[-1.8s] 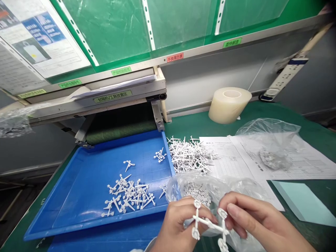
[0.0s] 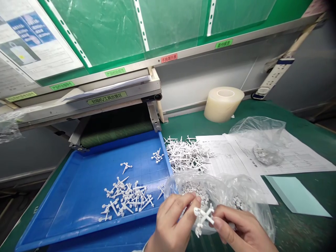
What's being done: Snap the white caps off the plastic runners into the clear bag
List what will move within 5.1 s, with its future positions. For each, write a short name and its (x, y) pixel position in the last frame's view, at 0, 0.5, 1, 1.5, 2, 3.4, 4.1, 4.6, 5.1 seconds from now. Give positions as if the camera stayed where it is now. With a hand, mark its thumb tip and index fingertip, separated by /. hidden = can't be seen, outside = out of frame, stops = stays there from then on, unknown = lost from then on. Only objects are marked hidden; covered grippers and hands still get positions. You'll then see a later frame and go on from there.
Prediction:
white plastic runner with caps: (204, 216) (190, 215) (188, 210) (204, 206) (211, 211) (204, 207) (187, 142) hidden hidden
white plastic runner with caps: (156, 156) (156, 156) (156, 156) (156, 156) (156, 156) (156, 156) (156, 156) (157, 155) (165, 178)
left hand: (196, 213)/(202, 202) (184, 207)/(191, 202) (187, 205)/(192, 206) (203, 212)/(207, 213) (204, 213)/(213, 217) (199, 206)/(206, 212) (187, 150)/(188, 143) (160, 155)/(159, 152) (169, 169)/(164, 175)

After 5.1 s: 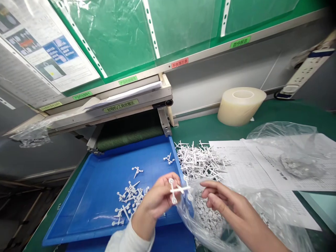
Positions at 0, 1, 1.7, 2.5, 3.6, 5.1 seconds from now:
white plastic runner with caps: (178, 190) (205, 228) (203, 219) (206, 224) (187, 212) (198, 225)
left hand: (183, 180)/(177, 186) (211, 229)/(218, 238) (204, 220)/(210, 228) (198, 218)/(207, 211) (187, 209)/(190, 212) (195, 223)/(201, 227)
right hand: (207, 194)/(199, 192) (216, 207)/(215, 228) (219, 218)/(218, 219) (207, 217)/(217, 236) (220, 212)/(227, 217) (203, 214)/(208, 222)

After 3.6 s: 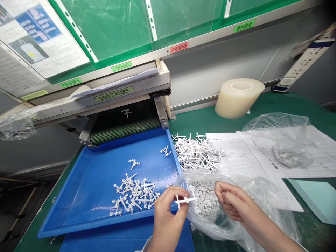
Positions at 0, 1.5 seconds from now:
white plastic runner with caps: (185, 200) (196, 212)
left hand: (185, 197)/(188, 200) (192, 210)/(198, 213)
right hand: (217, 199)/(224, 203) (201, 201)/(206, 209)

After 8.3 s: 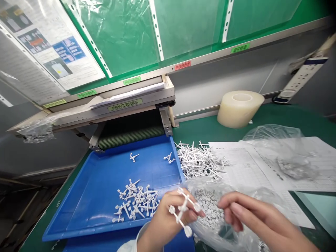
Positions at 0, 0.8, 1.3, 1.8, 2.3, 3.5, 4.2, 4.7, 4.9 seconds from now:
white plastic runner with caps: (184, 209) (206, 216) (205, 218) (203, 212) (202, 207) (191, 202) (216, 225) (226, 238) (221, 228)
left hand: (201, 218)/(203, 221) (210, 214)/(217, 220) (207, 217)/(213, 223) (204, 214)/(208, 219) (201, 206)/(207, 217) (194, 202)/(200, 205) (226, 227)/(230, 229) (218, 232)/(233, 240) (220, 227)/(229, 233)

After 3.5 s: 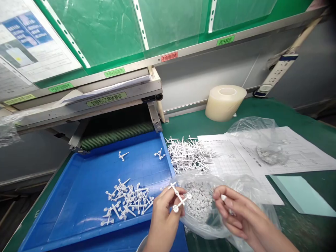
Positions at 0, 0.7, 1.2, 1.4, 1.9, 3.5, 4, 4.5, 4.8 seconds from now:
white plastic runner with caps: (180, 197) (203, 218) (212, 229) (207, 220) (200, 211) hidden hidden hidden hidden
small white plastic cap: hidden hidden hidden hidden (212, 224) hidden (249, 238) (236, 224) hidden
left hand: (182, 197)/(188, 199) (212, 219)/(216, 220) (205, 223)/(219, 230) (207, 219)/(215, 223) (203, 210)/(208, 218) (240, 225)/(250, 223) (254, 237)/(255, 234) (230, 222)/(236, 223) (140, 181)/(144, 183)
right hand: (223, 195)/(216, 204) (235, 205)/(234, 213) (216, 211)/(224, 225) (213, 207)/(219, 221) (222, 213)/(213, 218) unknown

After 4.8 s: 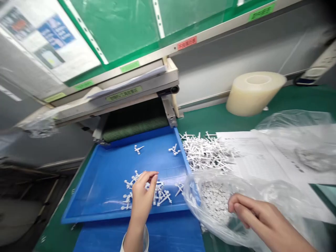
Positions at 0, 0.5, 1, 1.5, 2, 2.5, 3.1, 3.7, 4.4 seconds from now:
white plastic runner with caps: (139, 149) (135, 149) (178, 170) (229, 226) (223, 222) (220, 221) (218, 207) (220, 218) (199, 202)
left hand: (155, 175)/(159, 177) (140, 150)/(139, 146) (174, 167)/(173, 172) (223, 220)/(228, 215) (229, 225)/(229, 223) (223, 220)/(228, 221) (219, 207)/(218, 205) (210, 212)/(221, 208) (204, 201)/(207, 193)
right hand: (230, 206)/(233, 220) (223, 207)/(223, 217) (230, 201)/(220, 197) (236, 215)/(242, 230) (237, 205)/(240, 227) (228, 210)/(237, 225) (228, 222)/(223, 232) (223, 219)/(226, 232) (236, 207)/(226, 204)

